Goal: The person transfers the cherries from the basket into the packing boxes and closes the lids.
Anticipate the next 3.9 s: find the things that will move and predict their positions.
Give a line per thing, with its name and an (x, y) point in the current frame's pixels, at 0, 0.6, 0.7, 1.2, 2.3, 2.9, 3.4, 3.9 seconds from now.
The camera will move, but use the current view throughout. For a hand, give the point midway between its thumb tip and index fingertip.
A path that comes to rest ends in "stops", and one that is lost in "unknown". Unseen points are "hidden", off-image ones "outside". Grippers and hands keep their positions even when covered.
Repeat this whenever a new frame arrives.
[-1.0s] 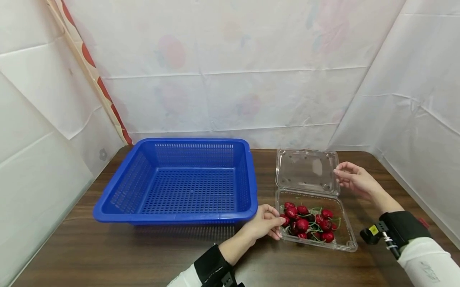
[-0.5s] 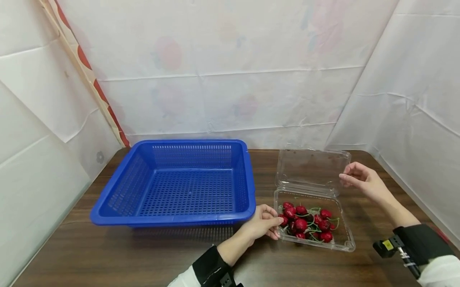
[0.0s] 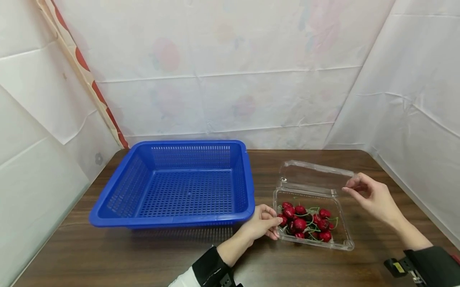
clear plastic clamshell cherry box with hinged lid: (313, 206) (314, 216) (314, 216) (314, 216) (313, 218) (313, 218) (312, 218) hidden
left hand: (275, 219) (275, 220) (274, 221) (273, 223) (298, 227) stops
right hand: (342, 190) (348, 209) (348, 211) (345, 213) (343, 213) (349, 230) (350, 239) unknown

